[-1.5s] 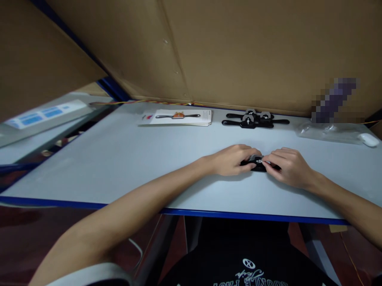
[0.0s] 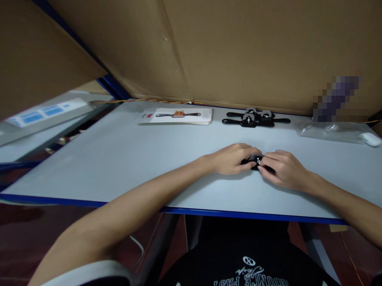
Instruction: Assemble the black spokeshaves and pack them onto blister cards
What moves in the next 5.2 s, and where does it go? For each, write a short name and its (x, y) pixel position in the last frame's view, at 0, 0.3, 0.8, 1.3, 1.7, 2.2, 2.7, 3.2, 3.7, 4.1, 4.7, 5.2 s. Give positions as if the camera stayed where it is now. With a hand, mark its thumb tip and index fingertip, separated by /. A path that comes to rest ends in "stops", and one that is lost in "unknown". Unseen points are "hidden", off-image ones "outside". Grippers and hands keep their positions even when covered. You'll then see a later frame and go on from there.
left hand: (255, 164)/(260, 161) (255, 164)/(260, 161) (255, 164)/(259, 161) (252, 154)/(251, 162) (254, 151)/(251, 158) stops
right hand: (262, 165)/(263, 170) (262, 167)/(255, 167) (264, 164)/(259, 161) (261, 168)/(252, 164) (261, 167)/(264, 170) (263, 166)/(265, 164) (263, 168)/(256, 159) (262, 169)/(254, 161) (262, 170)/(254, 168) (263, 170)/(262, 165) (263, 169)/(265, 169) (264, 164)/(255, 163)

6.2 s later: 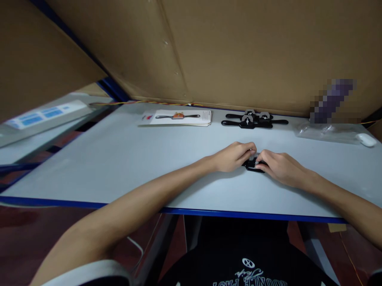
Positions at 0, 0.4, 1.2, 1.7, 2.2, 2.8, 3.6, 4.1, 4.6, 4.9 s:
black spokeshave: (254, 164) (253, 164) (256, 159) (256, 146) (248, 132) (247, 131) (248, 130) (249, 142) (257, 151) (256, 149)
clear plastic blister shell: (326, 132) (326, 132) (326, 132) (326, 132) (326, 132) (326, 132) (328, 134) (315, 138) (277, 148) (260, 146)
left hand: (253, 151)/(252, 159) (253, 152)/(252, 158) (251, 162)/(245, 161) (246, 148)/(243, 146) (233, 129)/(231, 126) (201, 124)/(198, 114) (233, 136)/(236, 130) (235, 142)/(240, 141) (240, 145)/(243, 139) (230, 133)/(231, 129)
right hand: (256, 165)/(260, 166) (257, 165)/(256, 163) (259, 162)/(265, 163) (265, 150)/(266, 141) (274, 146)/(273, 153) (274, 145)/(266, 138) (305, 132)/(304, 129) (292, 130)/(288, 125) (280, 160)/(277, 132) (273, 155)/(271, 135)

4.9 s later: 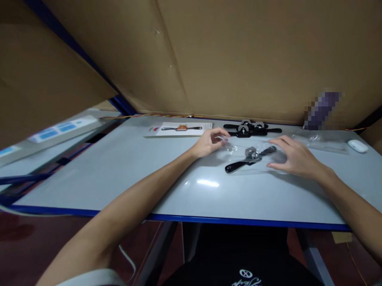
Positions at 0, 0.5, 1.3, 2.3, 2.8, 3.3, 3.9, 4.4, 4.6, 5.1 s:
clear plastic blister shell: (254, 153) (250, 157) (262, 120) (256, 162) (253, 161) (251, 161) (249, 160) stops
left hand: (226, 142)/(228, 138) (224, 134)/(223, 139) (230, 152)/(221, 152) (238, 151)/(235, 153) (238, 145)/(238, 142) (237, 148)/(235, 144) (233, 153)/(225, 151) (225, 154)/(227, 154) (225, 154)/(228, 153) (228, 154)/(225, 156)
right hand: (268, 162)/(265, 142) (261, 161)/(254, 146) (280, 140)/(274, 128) (267, 154)/(264, 155) (263, 165)/(263, 156) (266, 157)/(261, 152) (269, 154)/(262, 147) (271, 152)/(261, 145) (270, 153)/(262, 145) (270, 155)/(266, 149)

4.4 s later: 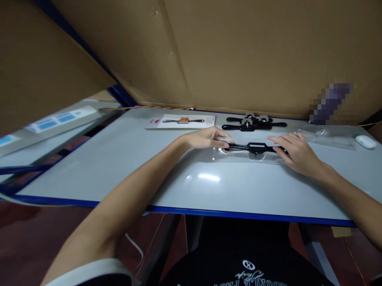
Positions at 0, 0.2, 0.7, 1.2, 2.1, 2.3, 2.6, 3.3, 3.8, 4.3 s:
black spokeshave: (257, 148) (256, 148) (257, 148) (255, 148) (255, 144) (255, 145) (255, 145) (259, 140) stops
clear plastic blister shell: (253, 153) (253, 153) (254, 153) (252, 153) (252, 148) (252, 149) (252, 149) (257, 145) stops
printed spokeshave backing card: (182, 122) (182, 122) (182, 122) (182, 122) (181, 122) (180, 125) (178, 126) (188, 125) (190, 134) (191, 134)
left hand: (228, 147)/(231, 148) (228, 148)/(231, 147) (231, 148)/(228, 150) (231, 148)/(229, 148) (214, 129)/(214, 119) (214, 129)/(212, 119) (213, 126)/(210, 120) (221, 124)/(223, 109) (223, 132)/(224, 124) (226, 132)/(226, 128)
right hand: (276, 147)/(266, 140) (275, 147)/(267, 139) (274, 150)/(270, 144) (275, 151)/(276, 150) (274, 151)/(271, 146) (274, 150)/(271, 148) (273, 151)/(273, 148) (276, 146)/(276, 144) stops

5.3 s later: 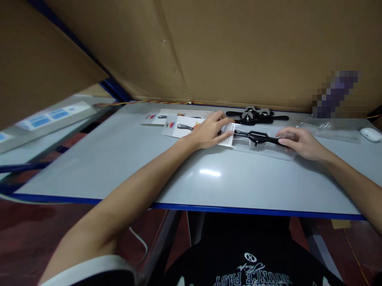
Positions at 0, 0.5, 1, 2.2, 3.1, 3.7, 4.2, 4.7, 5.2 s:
clear plastic blister shell: (258, 143) (258, 143) (257, 148) (278, 149) hidden hidden hidden hidden hidden
printed spokeshave backing card: (199, 130) (199, 127) (210, 136) (234, 138) (242, 147) (246, 140) (251, 140) (252, 143) (253, 143)
left hand: (233, 132)/(234, 123) (215, 115)/(211, 120) (228, 121)/(221, 131) (225, 120)/(220, 123) (234, 125)/(229, 122) (214, 104)/(219, 119) (227, 133)/(232, 128) (227, 137)/(230, 131) (229, 137)/(230, 132)
right hand: (276, 142)/(276, 140) (275, 141)/(276, 141) (272, 146)/(271, 146) (281, 139)/(280, 140) (270, 148)/(275, 149) (272, 144)/(269, 145) (277, 141)/(275, 140) (278, 150)/(283, 152) (280, 150)/(285, 153)

